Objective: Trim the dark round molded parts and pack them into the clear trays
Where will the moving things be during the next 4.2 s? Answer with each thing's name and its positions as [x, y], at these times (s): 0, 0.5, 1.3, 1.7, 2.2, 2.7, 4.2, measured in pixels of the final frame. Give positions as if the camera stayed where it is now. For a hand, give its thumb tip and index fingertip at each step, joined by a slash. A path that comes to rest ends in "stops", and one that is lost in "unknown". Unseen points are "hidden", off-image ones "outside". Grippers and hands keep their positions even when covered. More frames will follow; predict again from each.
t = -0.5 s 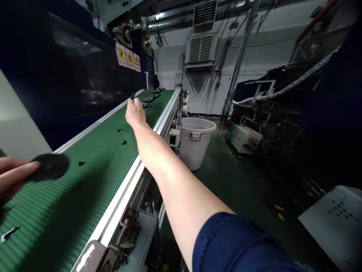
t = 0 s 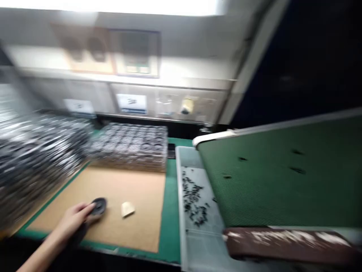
dark round molded part: [98, 206] [96, 218] [94, 220] stops
dark round molded part: [78, 234] [72, 246] [73, 239] outside [64, 268] [44, 264] [42, 271]
dark round molded part: hidden [173, 152] [105, 197] stops
dark round molded part: [306, 121] [175, 134] [115, 180] stops
cream wedge-shaped pad: [128, 209] [128, 209] [128, 209] [128, 209] [128, 209] [128, 214] [79, 255]
left hand: [104, 197]/[102, 201] [97, 210]/[92, 220] [89, 208]/[86, 215] [66, 242]/[74, 247] outside/[71, 243] [31, 267]/[57, 243] outside/[54, 244]

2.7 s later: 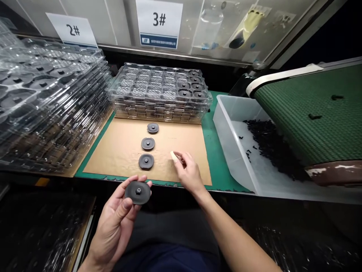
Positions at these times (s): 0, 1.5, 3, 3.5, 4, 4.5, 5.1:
dark round molded part: [138, 192] [144, 196] [143, 215] [141, 216] [143, 211] [142, 195] [141, 200]
cream wedge-shaped pad: [176, 158] [157, 185] [150, 205] [149, 207] [152, 200] [158, 195] [159, 196]
left hand: [131, 194]/[136, 177] [140, 200]/[139, 178] [139, 194]/[154, 192] [139, 192]/[153, 195] [140, 194]/[154, 196] [137, 194]/[139, 180] [135, 196]/[138, 184]
right hand: [175, 159]/[169, 154] [161, 194]/[155, 200] [154, 207]/[146, 201] [152, 204]/[143, 198] [154, 201]/[144, 200] [154, 196]/[152, 204] [152, 198]/[152, 204]

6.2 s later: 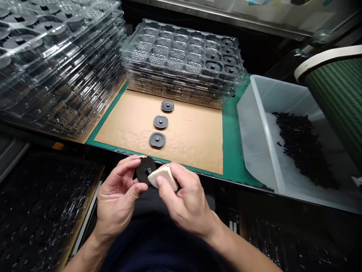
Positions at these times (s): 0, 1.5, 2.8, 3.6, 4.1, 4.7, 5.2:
dark round molded part: [148, 172] [154, 203] [156, 199] [154, 183] [118, 195] outside hidden
cream wedge-shaped pad: [162, 178] [156, 194] [154, 199] [160, 201] [140, 207] [136, 200] [142, 202]
left hand: [147, 181]/[137, 161] [153, 180]/[156, 189] [153, 177]/[161, 180] [165, 183]/[160, 165] [116, 180]/[121, 180] outside [8, 249]/[13, 256]
right hand: [163, 178]/[162, 185] [161, 192]/[153, 191] [161, 193]/[148, 192] [162, 185]/[163, 198] [136, 200]/[138, 200] [131, 196]/[135, 193] [139, 194]/[140, 196]

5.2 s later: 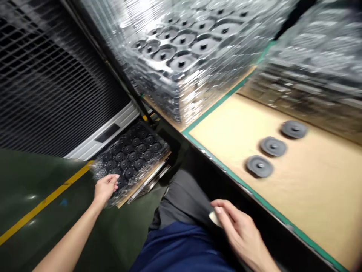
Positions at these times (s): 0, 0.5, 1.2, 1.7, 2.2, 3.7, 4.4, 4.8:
dark round molded part: [260, 166] [264, 168] [240, 209] [246, 209] [251, 215] [243, 212] [244, 214] [239, 214]
cream wedge-shaped pad: [215, 218] [252, 252] [269, 248] [300, 236] [310, 247] [302, 242] [292, 228] [278, 225]
left hand: [121, 171]/[120, 177] [272, 181]/[292, 163] [258, 210]/[251, 200] [275, 234]/[260, 194] [286, 245]/[269, 197] [260, 205]/[264, 199] [260, 204]/[265, 204] [260, 202]/[266, 214]
right hand: [216, 209]/[211, 208] [257, 239]/[244, 238] [271, 225]/[261, 236] [314, 234]/[291, 217] [315, 256]/[310, 262] [309, 247]/[292, 245] [296, 240]/[279, 230] [288, 235]/[272, 224]

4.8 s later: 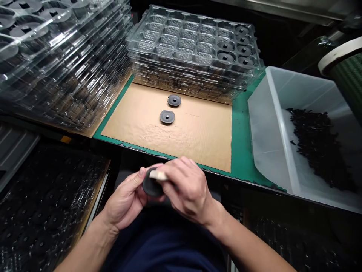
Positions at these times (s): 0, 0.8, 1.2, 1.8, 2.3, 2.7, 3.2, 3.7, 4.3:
dark round molded part: [153, 183] [149, 169] [152, 184] [151, 197] [150, 172] [151, 175] [153, 173] [159, 186] [154, 173]
cream wedge-shaped pad: [159, 175] [164, 176] [156, 175] [152, 188] [157, 176] [165, 165] [169, 176] [158, 175] [165, 188]
left hand: [149, 167]/[160, 171] [146, 170]/[146, 155] [145, 173]/[154, 169] [148, 178]/[156, 186] [154, 185]/[146, 159] [150, 184]/[144, 159] [154, 182]/[149, 158] [155, 189]/[157, 163] [155, 169]/[155, 155]
right hand: [162, 179]/[158, 177] [162, 173]/[165, 180] [159, 178]/[156, 179] [157, 187]/[149, 185] [157, 179]/[161, 184] [165, 168]/[169, 175] [168, 174]/[172, 180] [165, 173]/[159, 173] [162, 172]/[163, 185]

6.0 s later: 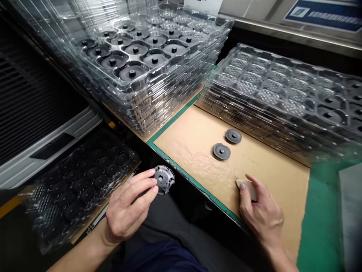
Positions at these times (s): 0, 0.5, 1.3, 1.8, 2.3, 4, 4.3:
dark round molded part: [163, 179] [164, 163] [206, 202] [201, 203] [209, 201] hidden hidden
cream wedge-shaped pad: [248, 189] [248, 188] [236, 214] [227, 221] [240, 181] [239, 178] [237, 179]
left hand: [146, 192]/[158, 190] [163, 160]/[157, 165] [215, 197]/[191, 198] [214, 199]/[188, 197] [217, 191]/[189, 192] outside [236, 141]/[228, 131]
right hand: [243, 184]/[248, 175] [245, 184]/[248, 176] [236, 220]/[227, 218] [230, 222]/[221, 222] [241, 179]/[233, 177] [239, 178]/[234, 174] [239, 179]/[232, 178]

